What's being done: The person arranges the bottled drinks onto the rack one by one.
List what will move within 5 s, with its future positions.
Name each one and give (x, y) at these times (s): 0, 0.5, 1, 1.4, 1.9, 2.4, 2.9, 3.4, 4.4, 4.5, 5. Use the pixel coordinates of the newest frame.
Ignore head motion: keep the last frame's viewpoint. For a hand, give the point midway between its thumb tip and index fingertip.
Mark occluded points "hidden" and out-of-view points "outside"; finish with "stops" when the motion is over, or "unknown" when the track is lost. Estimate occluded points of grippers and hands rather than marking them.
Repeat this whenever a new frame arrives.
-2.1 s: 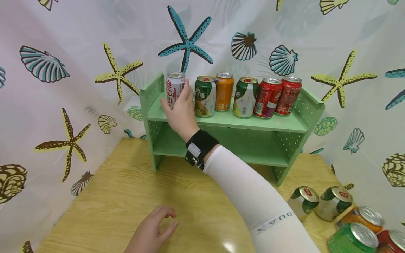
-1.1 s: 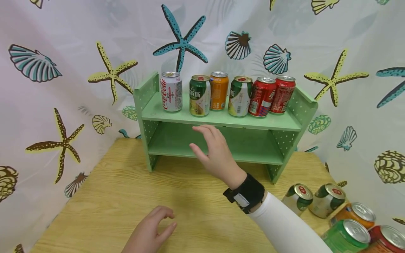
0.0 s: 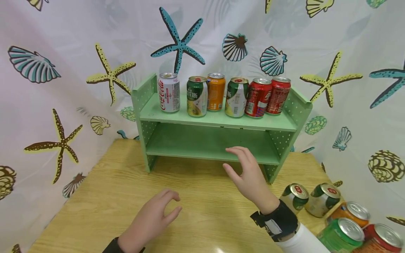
green and gold drink can: (294, 198) (294, 198) (294, 198) (294, 198) (294, 198) (294, 198) (289, 200) (287, 200) (267, 194) (264, 193) (245, 198)
left hand: (183, 201) (184, 194) (193, 192) (201, 193) (202, 196) (201, 195) (200, 196) (199, 197) (210, 200) (212, 200) (220, 200)
right hand: (225, 156) (235, 165) (241, 170) (252, 174) (273, 174) (277, 181) (282, 187) (280, 188) (263, 180) (261, 181) (244, 186)

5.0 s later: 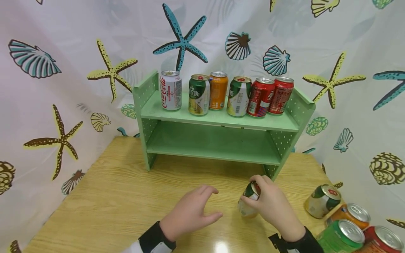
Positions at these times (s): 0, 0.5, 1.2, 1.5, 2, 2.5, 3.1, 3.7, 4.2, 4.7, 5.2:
green and gold drink can: (250, 200) (235, 206) (228, 214) (226, 217) (228, 219) (227, 214) (208, 192) (189, 177) (188, 175) stops
left hand: (221, 200) (225, 203) (233, 215) (236, 215) (233, 215) (226, 211) (211, 189) (195, 174) (194, 170) stops
right hand: (245, 186) (229, 194) (217, 209) (215, 211) (214, 211) (222, 202) (243, 201) (281, 206) (318, 213) (327, 216) (331, 219)

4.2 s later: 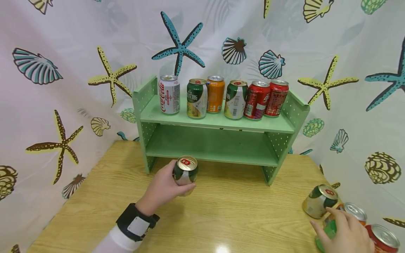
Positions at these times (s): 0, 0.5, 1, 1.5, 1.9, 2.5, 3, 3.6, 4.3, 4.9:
green and gold drink can: (185, 174) (185, 174) (185, 172) (183, 167) (178, 161) (175, 150) (171, 144) (168, 140) stops
left hand: (193, 172) (193, 171) (193, 169) (190, 165) (186, 160) (182, 149) (178, 142) (174, 137) (174, 134) (175, 132)
right hand: (316, 212) (324, 216) (329, 219) stops

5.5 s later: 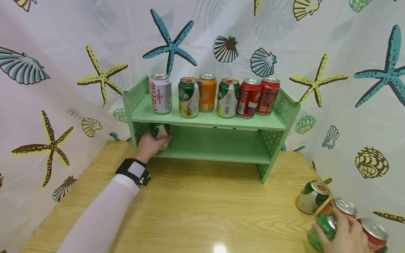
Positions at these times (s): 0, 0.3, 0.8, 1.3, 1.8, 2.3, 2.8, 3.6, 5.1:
bright green soda can: (323, 231) (323, 231) (323, 231) (319, 228) (302, 217) (284, 210) (267, 206) (240, 209) (213, 200)
left hand: (165, 129) (164, 130) (164, 130) (162, 133) (170, 140) (193, 161) (208, 181) (221, 201) (222, 197)
right hand: (321, 215) (320, 215) (320, 215) (315, 211) (297, 199) (278, 194) (260, 191) (234, 197) (206, 193)

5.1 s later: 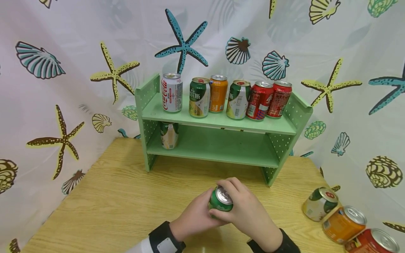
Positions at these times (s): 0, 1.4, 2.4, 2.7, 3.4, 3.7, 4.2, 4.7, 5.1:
bright green soda can: (221, 202) (220, 202) (210, 180) (204, 169) (192, 154) (189, 148) (187, 143) stops
left hand: (229, 199) (228, 200) (218, 180) (211, 169) (199, 155) (196, 150) (194, 143) stops
right hand: (214, 194) (214, 195) (236, 181) (249, 179) (271, 189) (276, 195) (280, 197) (282, 199) (281, 200)

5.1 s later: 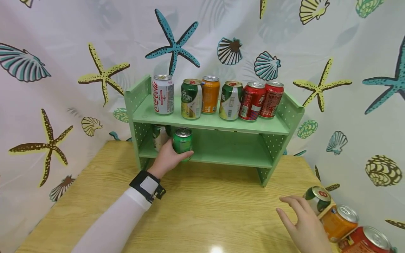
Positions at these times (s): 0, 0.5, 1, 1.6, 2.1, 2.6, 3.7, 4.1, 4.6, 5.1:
green and gold drink can: (317, 200) (317, 200) (317, 200) (317, 200) (317, 200) (317, 200) (317, 200) (317, 200) (309, 205) (307, 204)
left hand: (189, 143) (189, 142) (188, 140) (188, 139) (188, 139) (184, 144) (190, 181) (192, 198) (192, 202) (192, 203)
right hand: (275, 200) (275, 201) (275, 203) (274, 205) (273, 205) (275, 204) (308, 188) (309, 185) (307, 189) (306, 188)

